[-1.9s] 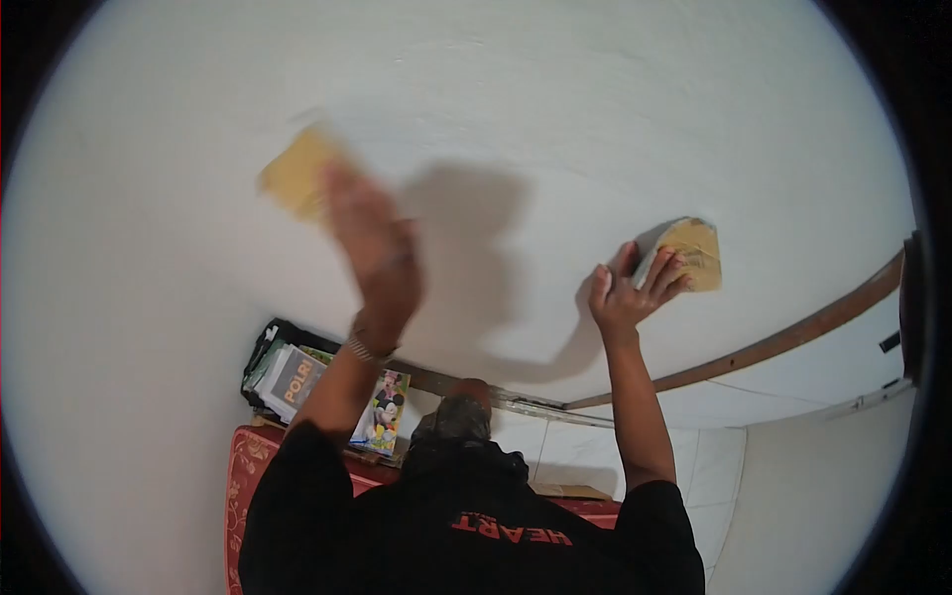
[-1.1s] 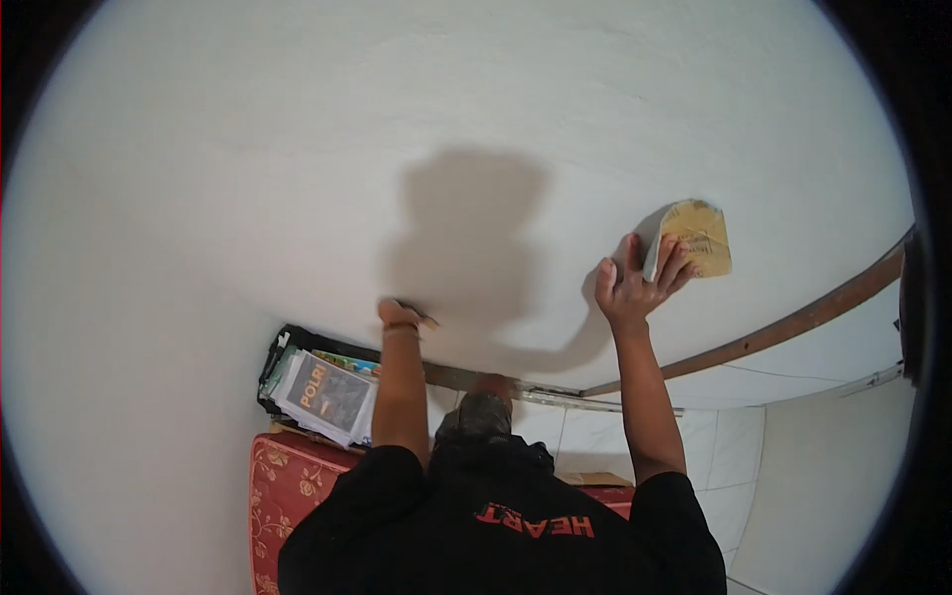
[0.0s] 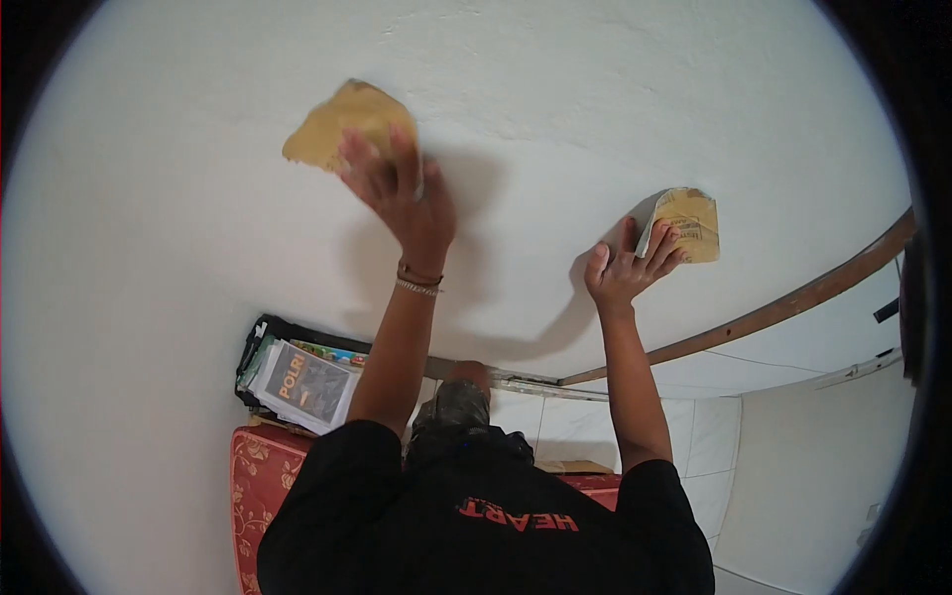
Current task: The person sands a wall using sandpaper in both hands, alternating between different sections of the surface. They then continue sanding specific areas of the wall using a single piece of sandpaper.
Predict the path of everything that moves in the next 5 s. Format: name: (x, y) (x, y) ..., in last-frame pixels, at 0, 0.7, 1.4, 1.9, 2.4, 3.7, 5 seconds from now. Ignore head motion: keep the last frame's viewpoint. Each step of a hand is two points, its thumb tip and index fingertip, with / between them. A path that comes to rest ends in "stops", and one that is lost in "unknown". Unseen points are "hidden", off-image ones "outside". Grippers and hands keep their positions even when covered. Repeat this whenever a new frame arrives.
torn yellow and grey sandpaper sheet: (357, 131) (416, 145) (415, 175) (345, 186) (280, 103) (300, 107) (359, 244)
yellow and grey sandpaper sheet marked 500: (681, 226) (681, 227) (682, 226) (685, 224) (781, 181) (634, 116) (566, 430)
left hand: (431, 161)/(391, 124) (491, 180)/(455, 143) (489, 216)/(443, 190) (420, 196)/(376, 181) (349, 114)/(298, 89) (361, 127)/(342, 90) (388, 261)/(373, 246)
right hand: (605, 245)/(618, 219) (604, 247)/(619, 219) (603, 247)/(615, 225) (607, 245)/(672, 241) (738, 184)/(787, 204) (544, 160)/(574, 107) (576, 423)/(573, 422)

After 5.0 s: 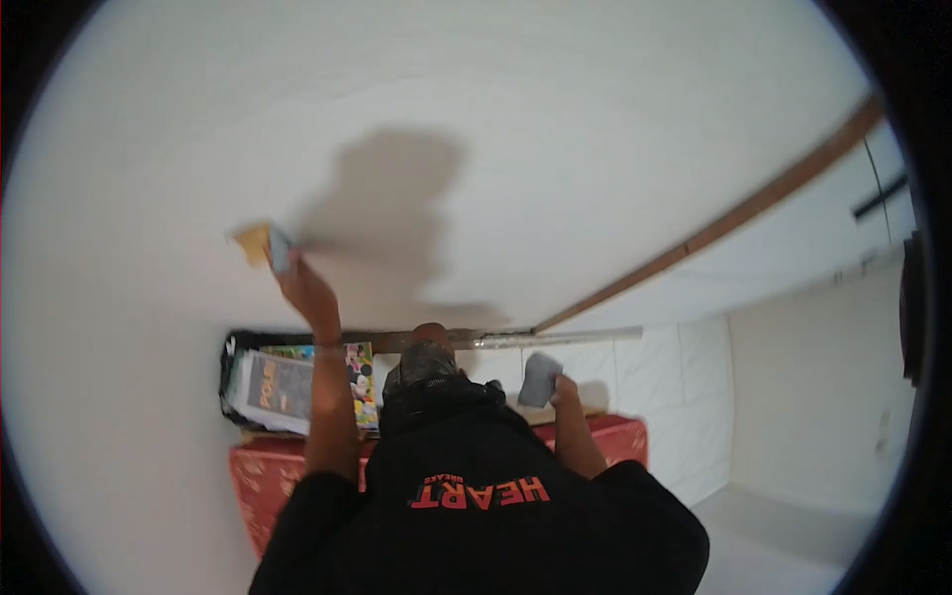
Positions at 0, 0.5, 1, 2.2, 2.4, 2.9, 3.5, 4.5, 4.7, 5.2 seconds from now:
torn yellow and grey sandpaper sheet: (263, 244) (262, 250) (304, 209) (310, 216) (303, 214) stops
yellow and grey sandpaper sheet marked 500: (540, 379) (593, 298) (621, 231) (684, 221) (524, 290) (652, 242) (653, 238) (579, 278) (618, 253) (673, 199)
left hand: (292, 253)/(280, 242) (306, 269)/(254, 244) (365, 216)/(317, 197) (365, 232)/(314, 200) (359, 232)/(313, 202) (358, 227)/(316, 202) (363, 229)/(332, 211) (356, 233)/(326, 203) (356, 232)/(322, 200) (358, 230)/(307, 194)
right hand: (549, 370)/(546, 370) (602, 299)/(600, 292) (597, 228)/(623, 219) (662, 220)/(685, 213) (575, 276)/(559, 259) (639, 240)/(622, 226) (636, 235)/(613, 218) (577, 254)/(567, 245) (594, 241)/(565, 239) (629, 203)/(605, 203)

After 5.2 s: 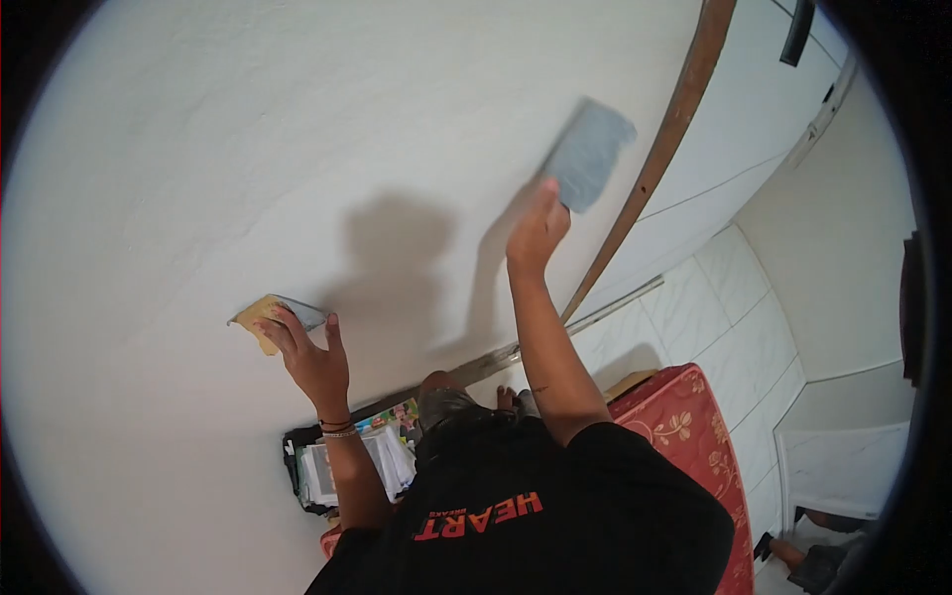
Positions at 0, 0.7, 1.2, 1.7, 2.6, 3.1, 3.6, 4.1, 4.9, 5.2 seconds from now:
torn yellow and grey sandpaper sheet: (275, 320) (275, 324) (92, 330) (248, 217) (97, 379) (238, 282) (296, 215) (42, 301) (272, 91) hidden
yellow and grey sandpaper sheet marked 500: (588, 153) outside hidden hidden hidden hidden hidden hidden hidden hidden
left hand: (330, 316)/(276, 304) (336, 304)/(273, 308) (106, 308)/(84, 327) (248, 259)/(265, 221) (104, 370)/(111, 360) (272, 284)/(236, 268) (304, 246)/(302, 207) (67, 286)/(50, 298) (270, 163)/(299, 99) unknown

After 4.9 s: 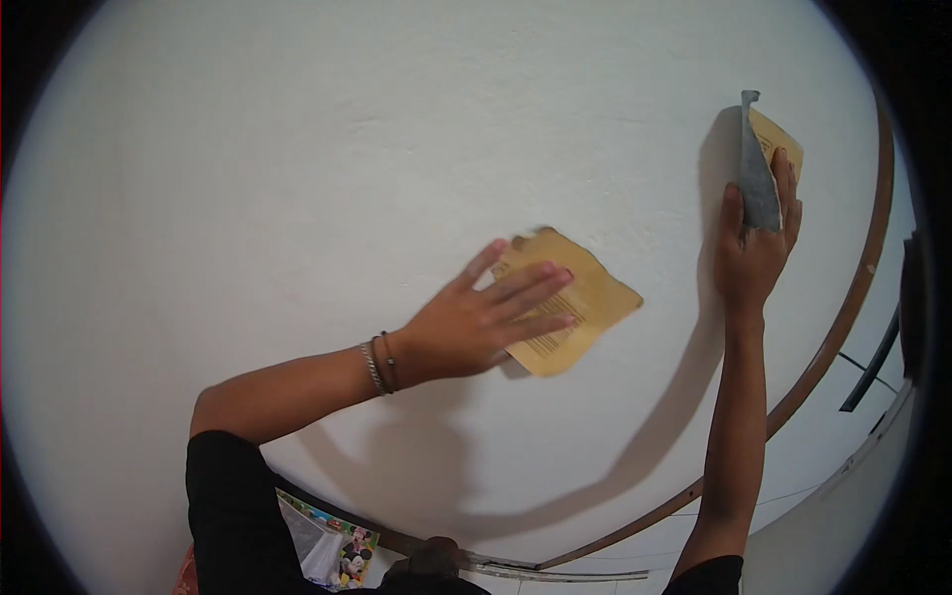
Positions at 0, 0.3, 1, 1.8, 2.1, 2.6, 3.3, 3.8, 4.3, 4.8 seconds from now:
torn yellow and grey sandpaper sheet: (561, 300) (293, 58) (253, 9) outside outside outside outside outside outside hidden
yellow and grey sandpaper sheet marked 500: (769, 164) (767, 162) (769, 163) (745, 147) (518, 51) (867, 152) (858, 161) (665, 149) (475, 376) (529, 400)
left hand: (522, 336)/(573, 323) (327, 78)/(303, 61) (275, 18)/(276, 28) outside outside outside outside outside outside outside
right hand: (732, 189)/(765, 157) (732, 187)/(762, 155) (733, 188)/(759, 153) (695, 169)/(745, 119) (489, 93)/(476, 36) (855, 142)/(859, 150) (826, 152)/(831, 156) (667, 197)/(677, 152) (499, 383)/(471, 355) (554, 407)/(537, 384)

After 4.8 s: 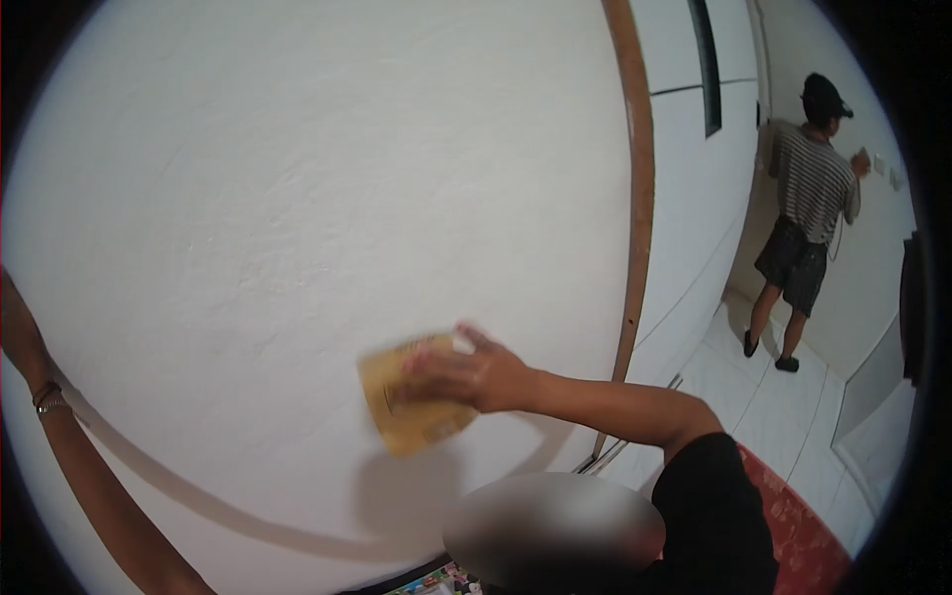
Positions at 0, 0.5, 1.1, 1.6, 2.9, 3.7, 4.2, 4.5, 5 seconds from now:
torn yellow and grey sandpaper sheet: hidden hidden hidden (158, 261) (113, 143) (204, 116) stops
yellow and grey sandpaper sheet marked 500: (418, 393) (516, 295) (140, 119) hidden hidden (521, 50) (522, 49) (440, 132) (430, 128)
right hand: (444, 376)/(410, 377) (504, 314)/(501, 276) (153, 120)/(121, 76) unknown

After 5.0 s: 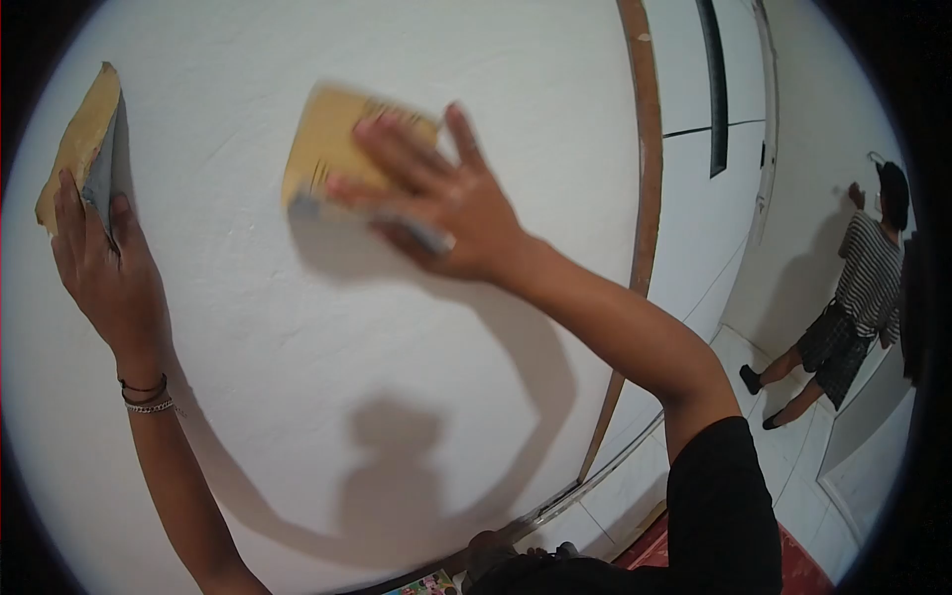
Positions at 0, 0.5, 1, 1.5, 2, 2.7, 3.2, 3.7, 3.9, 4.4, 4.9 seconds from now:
torn yellow and grey sandpaper sheet: (85, 155) (78, 144) (63, 154) (52, 164) hidden hidden (105, 320) (151, 342) (159, 336) (214, 384) hidden
yellow and grey sandpaper sheet marked 500: (363, 164) (554, 11) (310, 243) (333, 271) hidden hidden hidden (432, 24) (288, 149) (84, 238) outside
left hand: (113, 194)/(89, 174) (106, 192)/(77, 169) (97, 185)/(82, 167) (93, 161)/(77, 146) (160, 234)/(146, 188) (96, 289)/(85, 262) (144, 377)/(113, 329) (154, 380)/(146, 349) (196, 389)/(163, 340) (197, 417)/(195, 389) unknown
right hand: (372, 237)/(331, 206) (528, 35)/(534, 23) (359, 285)/(288, 294) (379, 295)/(310, 306) (511, 36)/(512, 13) (513, 7)/outside (534, 22)/(553, 13) (391, 86)/(431, 28) (289, 199)/(267, 112) (110, 251)/(66, 246) outside

